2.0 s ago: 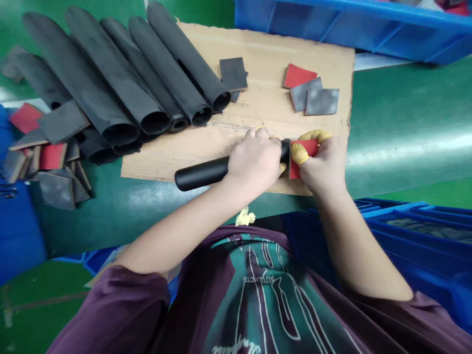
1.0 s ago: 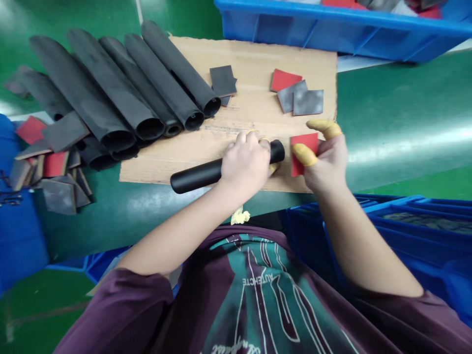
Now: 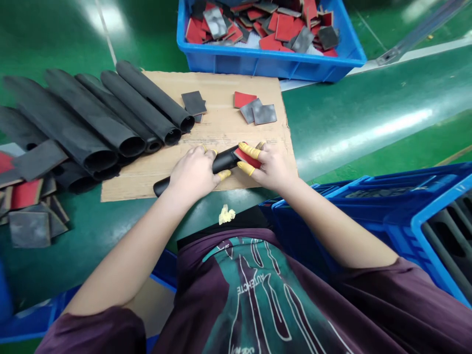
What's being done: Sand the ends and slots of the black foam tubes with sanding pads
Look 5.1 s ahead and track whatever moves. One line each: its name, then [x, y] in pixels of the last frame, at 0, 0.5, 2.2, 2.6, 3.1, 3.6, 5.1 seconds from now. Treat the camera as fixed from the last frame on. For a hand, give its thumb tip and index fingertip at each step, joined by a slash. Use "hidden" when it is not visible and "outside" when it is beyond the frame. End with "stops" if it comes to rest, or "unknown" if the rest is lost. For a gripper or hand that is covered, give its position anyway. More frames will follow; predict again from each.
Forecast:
red and grey sanding pad: [247, 158] [238, 157] [227, 160] [241, 152] [225, 163] [245, 150] [243, 148]
right hand: [239, 165]/[237, 146] [233, 166]/[230, 154] [231, 167]/[224, 154] [236, 163]/[228, 152] [232, 163]/[223, 153] [237, 161]/[229, 149] [235, 160]/[232, 148]

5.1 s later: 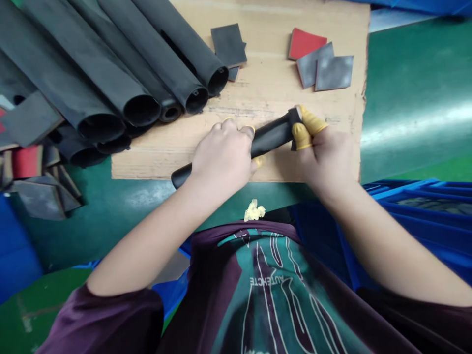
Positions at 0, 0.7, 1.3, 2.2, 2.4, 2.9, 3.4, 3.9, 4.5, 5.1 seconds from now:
black slotted tube: [236, 150] [235, 153] [237, 154] [237, 158] [237, 161] [236, 158] [237, 158] stops
red and grey sanding pad: [297, 127] [299, 129] [297, 126] [298, 132] [276, 148] [286, 133] [301, 130] [270, 150] [280, 154] [285, 141]
right hand: [281, 143]/[277, 124] [279, 145]/[275, 123] [280, 143]/[273, 123] [281, 150]/[273, 131] [279, 151]/[270, 136] [281, 149]/[271, 133] [282, 152]/[273, 135] [276, 151]/[263, 135] [282, 152]/[276, 133] [281, 148]/[275, 133]

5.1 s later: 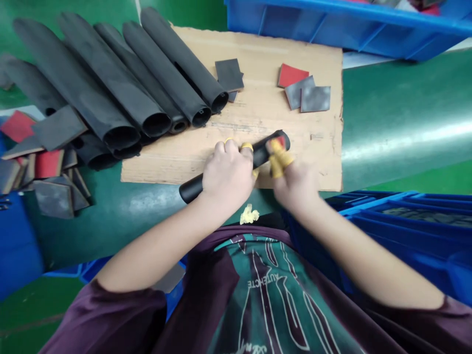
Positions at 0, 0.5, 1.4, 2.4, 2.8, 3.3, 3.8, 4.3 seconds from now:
black slotted tube: [235, 167] [236, 161] [230, 160] [232, 169] [241, 174] [251, 170] [259, 173] [267, 168]
red and grey sanding pad: [277, 149] [289, 133] [259, 152] [275, 134] [284, 135] [251, 162] [219, 198] [264, 169]
left hand: [247, 169]/[245, 155] [247, 169]/[244, 155] [246, 166]/[237, 149] [192, 202]/[195, 190] [213, 209]/[216, 194] [220, 211]/[225, 199] [227, 212]/[224, 210] [227, 207]/[233, 199]
right hand: [273, 156]/[268, 142] [277, 157]/[270, 141] [258, 163]/[255, 146] [271, 146]/[265, 126] [272, 150]/[261, 133] [248, 180]/[237, 165] [230, 202]/[227, 196] [257, 184]/[245, 167]

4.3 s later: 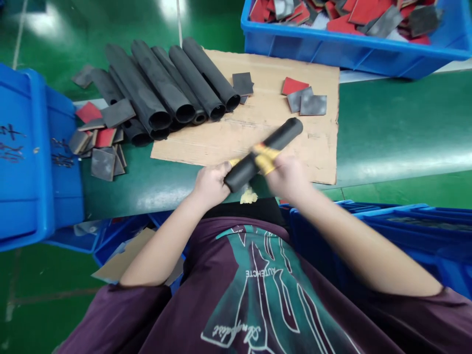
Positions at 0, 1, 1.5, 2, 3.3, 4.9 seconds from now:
red and grey sanding pad: [260, 154] [289, 130] [273, 142] [242, 168] [246, 169] [276, 143]
left hand: [228, 184]/[234, 178] [232, 186]/[234, 181] [237, 177]/[246, 177] [234, 179]/[238, 183] [236, 183]/[240, 177] [233, 187]/[238, 179]
right hand: [254, 164]/[246, 154] [282, 138]/[275, 127] [268, 151]/[260, 140] [250, 172]/[244, 161] [250, 176]/[243, 167] [273, 143]/[265, 134]

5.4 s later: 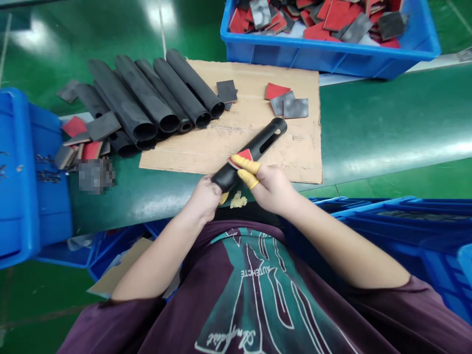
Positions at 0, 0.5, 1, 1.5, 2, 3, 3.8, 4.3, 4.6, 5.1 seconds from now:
black slotted tube: [249, 154] [255, 155] [255, 158] [255, 160] [256, 161] [261, 159] [239, 164] [229, 167] [232, 169] [227, 165]
red and grey sanding pad: [242, 160] [248, 162] [270, 146] [246, 168] [268, 151] [228, 181] [268, 128] [254, 138] [255, 137] [263, 133]
left hand: [231, 186]/[226, 187] [236, 186]/[232, 186] [229, 194]/[234, 186] [222, 196]/[230, 185] [219, 195]/[224, 184] [235, 188]/[229, 188] [220, 202]/[222, 179] [206, 201]/[215, 183] [211, 197]/[214, 180] [212, 198]/[208, 196]
right hand: [241, 175]/[231, 158] [242, 179]/[234, 171] [257, 169]/[248, 156] [255, 170]/[245, 157] [270, 151]/[260, 139] [238, 187]/[226, 178] [261, 139]/[253, 128] [254, 142]/[245, 130] [256, 139]/[247, 129] [263, 139]/[256, 127]

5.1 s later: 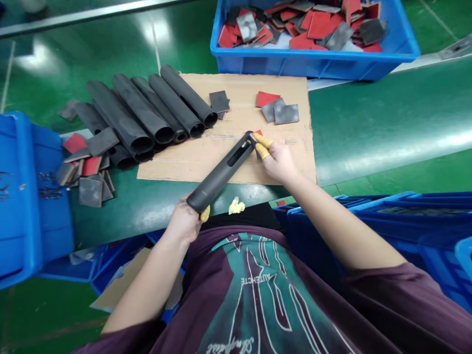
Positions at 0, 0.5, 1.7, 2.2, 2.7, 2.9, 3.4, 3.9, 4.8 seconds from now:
black slotted tube: [223, 172] [238, 166] [248, 135] [244, 137] stops
red and grey sanding pad: [257, 139] [252, 161] [271, 144] [254, 137] [244, 157] [244, 151] [240, 155] [238, 151] [243, 151]
left hand: [210, 206]/[205, 203] [221, 195]/[221, 195] [224, 157]/[222, 151] [223, 158]/[224, 153] [221, 165]/[225, 154] [223, 163]/[224, 154] [221, 166]/[225, 155] stops
right hand: [257, 145]/[250, 133] [252, 159]/[234, 155] [287, 140]/[287, 158] [263, 142]/[272, 149] [234, 162]/[246, 155] [234, 154]/[252, 132] [226, 149]/[240, 138] [221, 146]/[236, 142] [225, 148]/[241, 145]

